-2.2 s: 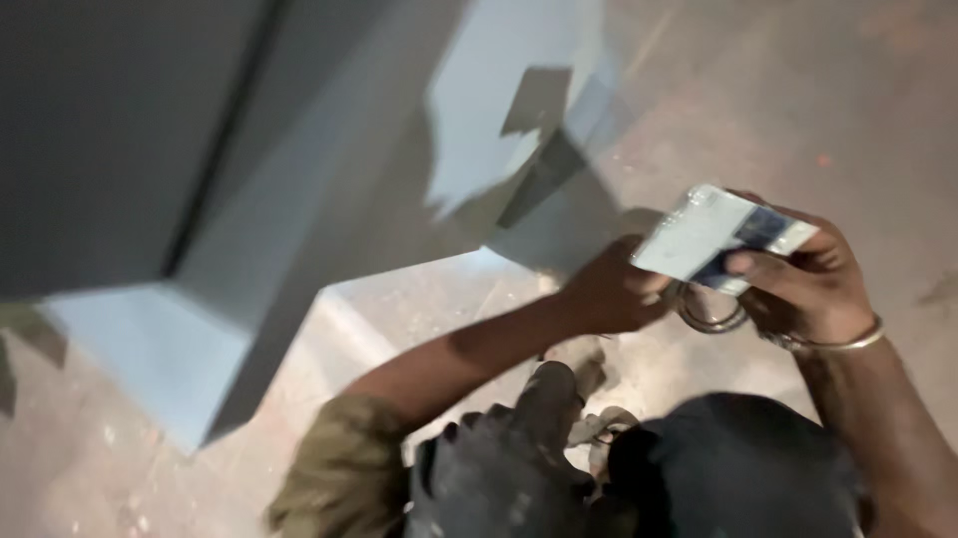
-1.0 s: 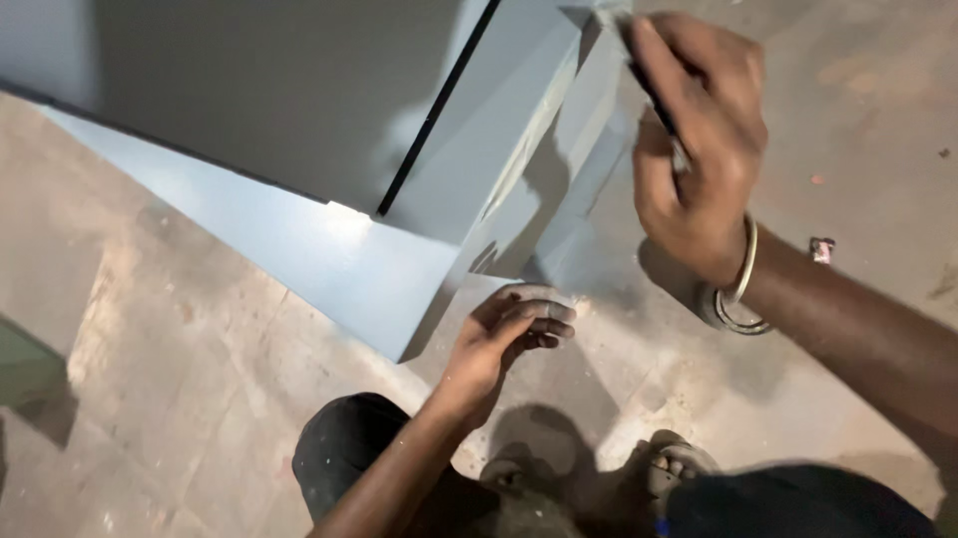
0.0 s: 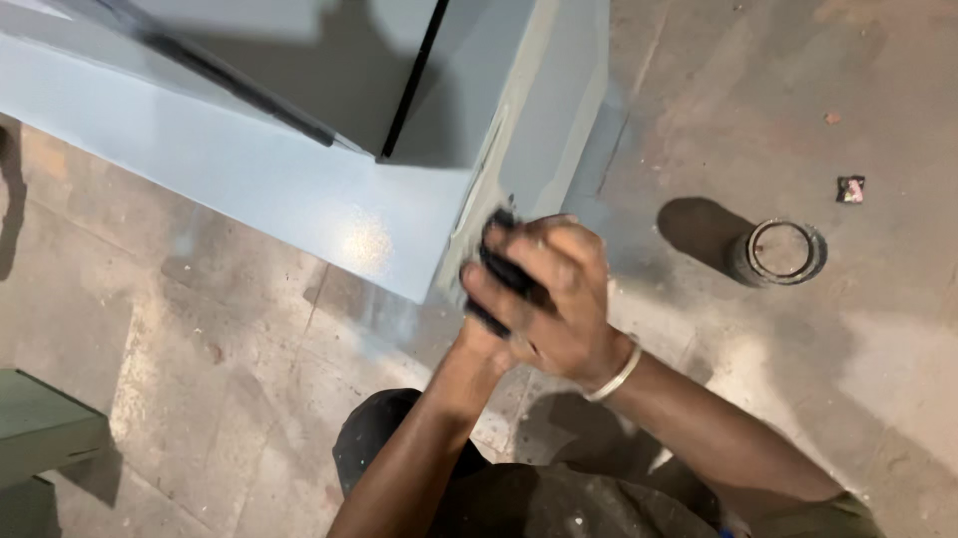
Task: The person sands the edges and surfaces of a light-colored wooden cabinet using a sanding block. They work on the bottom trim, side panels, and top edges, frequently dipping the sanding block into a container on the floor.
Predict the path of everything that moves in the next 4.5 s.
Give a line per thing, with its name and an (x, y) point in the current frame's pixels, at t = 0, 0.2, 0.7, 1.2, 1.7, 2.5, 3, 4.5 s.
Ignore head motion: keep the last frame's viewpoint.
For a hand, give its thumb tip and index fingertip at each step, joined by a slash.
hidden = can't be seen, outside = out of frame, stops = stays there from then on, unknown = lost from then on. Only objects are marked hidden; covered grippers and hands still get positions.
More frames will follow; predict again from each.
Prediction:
flat metal scraper with dark grip (sanding block): (491, 266) (584, 145) (493, 328) (601, 3) outside outside outside outside
left hand: (513, 229)/(542, 251) (506, 238)/(567, 233) (503, 249)/(563, 237) (532, 219)/(582, 205) (539, 188)/(589, 180) (552, 121)/(611, 101) (540, 92)/(589, 74) (578, 32)/(631, 14)
right hand: (473, 297)/(456, 262) (597, 188)/(586, 125) (499, 342)/(487, 313) (616, 21)/outside outside outside outside outside

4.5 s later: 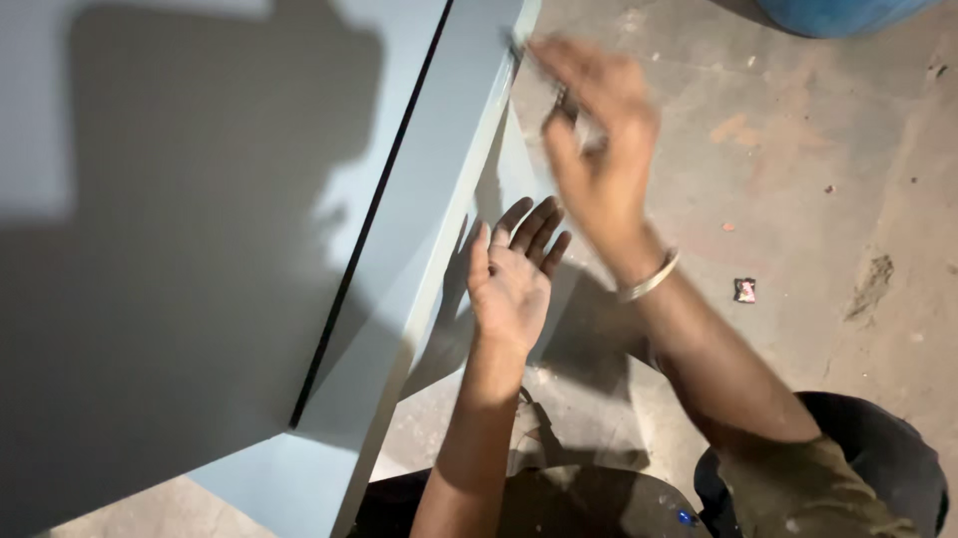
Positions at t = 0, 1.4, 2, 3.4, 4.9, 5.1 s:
flat metal scraper with dark grip (sanding block): (539, 72) (481, 20) outside (395, 185) (375, 478) (389, 369)
left hand: (478, 226)/(525, 203) (498, 194)/(558, 156) (480, 242)/(532, 211) (438, 346)/(493, 323) (420, 397)/(492, 369) (414, 420)/(502, 383)
right hand: (560, 118)/(538, 55) (544, 34)/(478, 30) outside (451, 202)/(396, 177) (434, 491)/(332, 464) (454, 410)/(379, 374)

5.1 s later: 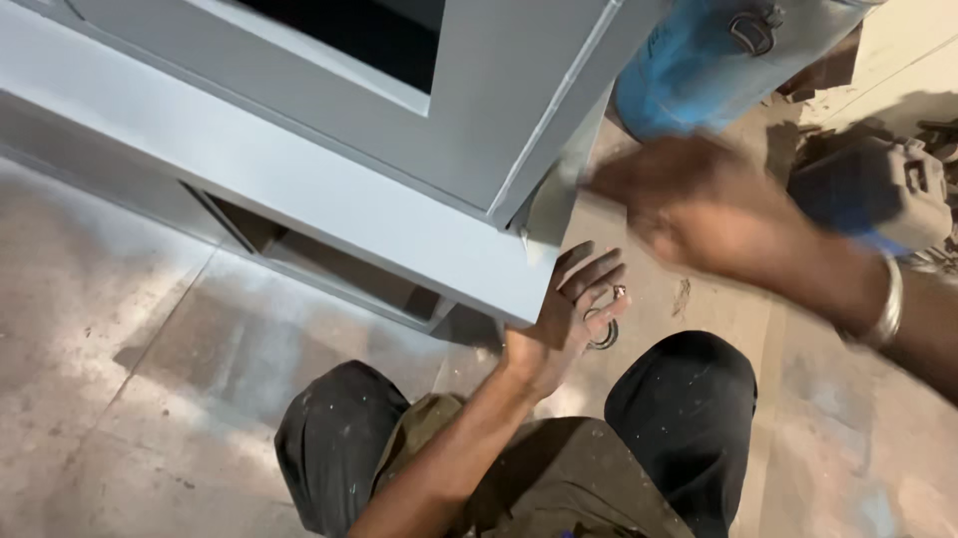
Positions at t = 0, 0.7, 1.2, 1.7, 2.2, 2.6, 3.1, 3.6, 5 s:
flat metal scraper with dark grip (sanding block): (591, 185) (556, 244) (577, 324) (637, 235) (506, 266) (601, 220) (587, 178) (557, 329) (678, 223)
left hand: (539, 265)/(589, 250) (531, 269)/(595, 262) (546, 271)/(591, 275) (534, 268)/(594, 265) (539, 279)/(589, 272) (540, 273)/(594, 266) (541, 276)/(594, 267) (522, 270)/(590, 267) (538, 276)/(567, 276)
right hand: (643, 205)/(586, 187) (621, 269)/(539, 221) (618, 331)/(566, 290) (633, 254)/(653, 248) (533, 288)/(502, 246) (625, 249)/(576, 216) (628, 205)/(582, 173) (585, 337)/(528, 300) (697, 242)/(663, 216)

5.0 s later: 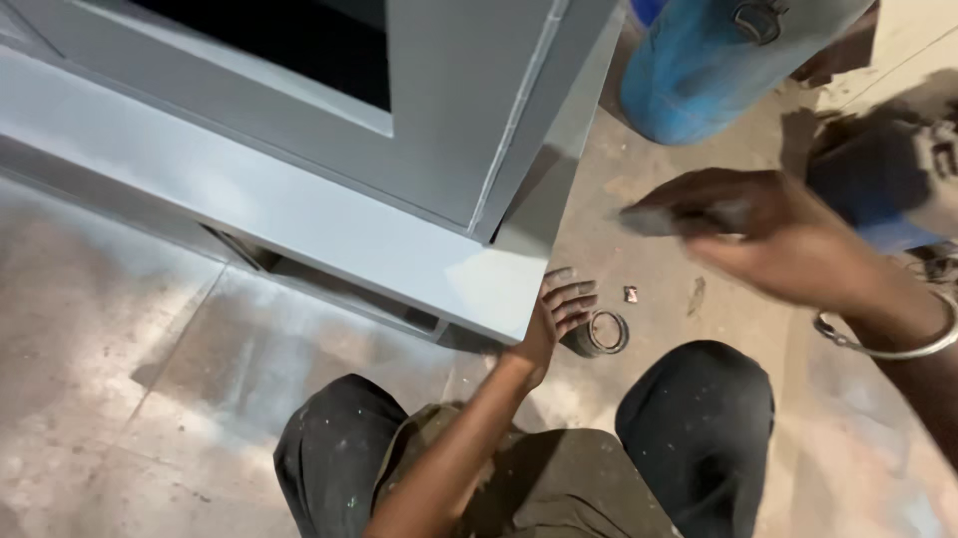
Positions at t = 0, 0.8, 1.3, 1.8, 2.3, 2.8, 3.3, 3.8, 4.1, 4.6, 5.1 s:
flat metal scraper with dark grip (sanding block): (674, 220) (743, 334) (741, 498) hidden hidden hidden hidden hidden hidden hidden hidden
small round tin can: (602, 333) (607, 337) outside hidden hidden hidden hidden hidden hidden hidden hidden
left hand: (539, 278)/(570, 277) (605, 351)/(616, 310) outside/(690, 478) unknown
right hand: (694, 239)/(658, 214) (740, 352)/(733, 331) (777, 506)/(747, 486) unknown

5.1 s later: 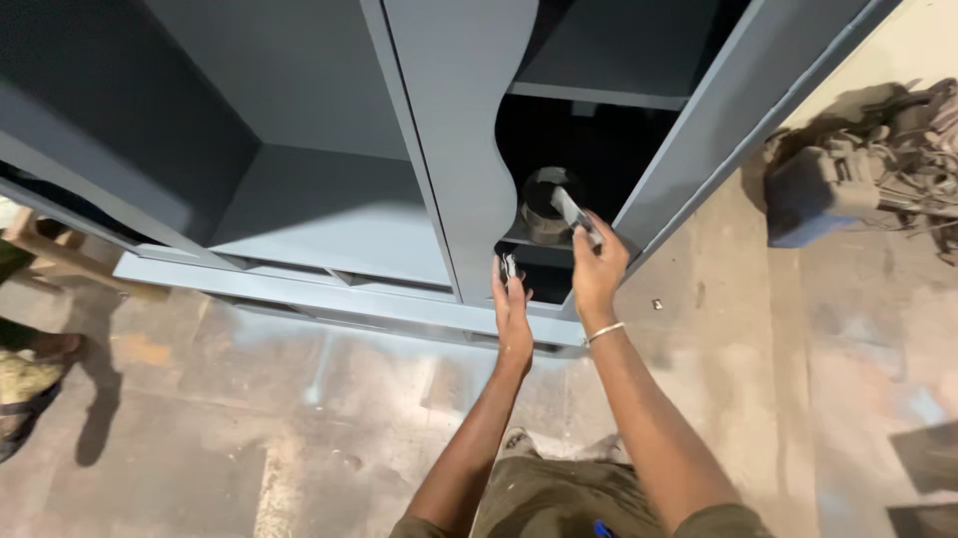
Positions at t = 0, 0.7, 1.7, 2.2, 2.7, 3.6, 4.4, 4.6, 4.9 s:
flat metal scraper with dark grip (sanding block): (576, 218) (726, 229) outside outside outside outside outside outside outside
left hand: (512, 282)/(498, 259) (580, 213)/(543, 166) outside outside outside outside outside outside outside
right hand: (579, 229)/(584, 215) (730, 248)/(743, 245) outside outside outside outside outside outside outside

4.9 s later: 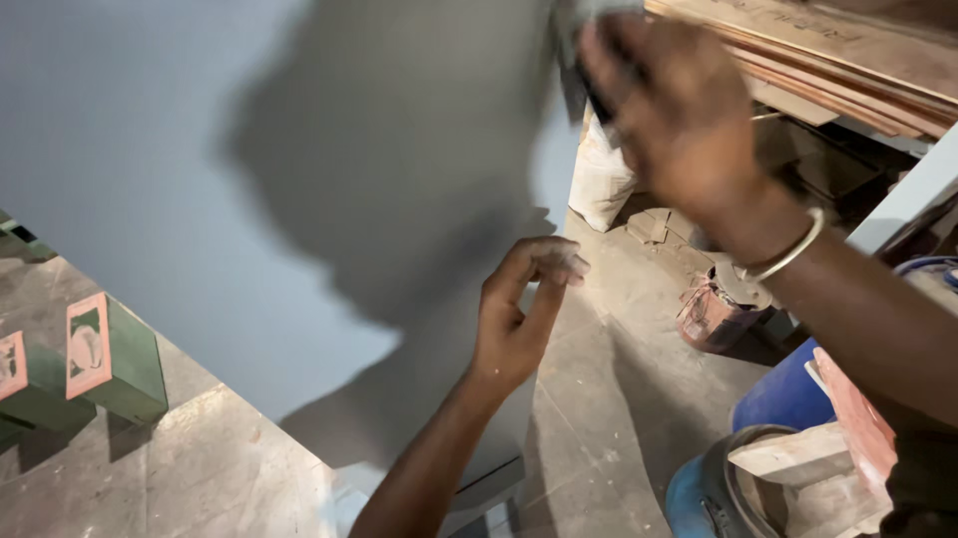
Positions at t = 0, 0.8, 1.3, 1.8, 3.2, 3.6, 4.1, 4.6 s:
flat metal scraper with dark grip (sanding block): (596, 63) (583, 165) (589, 153) (595, 92) (550, 234) (547, 332) (552, 294) (565, 294)
left hand: (559, 272)/(570, 251) (537, 284)/(548, 265) (521, 309)/(533, 292) (534, 315)/(545, 300) (486, 358)/(497, 344) (488, 374)/(499, 362) (482, 412)/(490, 399) (506, 409)/(513, 395)
right hand: (627, 105)/(594, 46) (577, 192)/(546, 141) (586, 173)/(557, 162) (608, 118)/(593, 75) (548, 243)/(540, 212) (541, 338)/(535, 319) (554, 316)/(539, 296) (564, 297)/(552, 282)

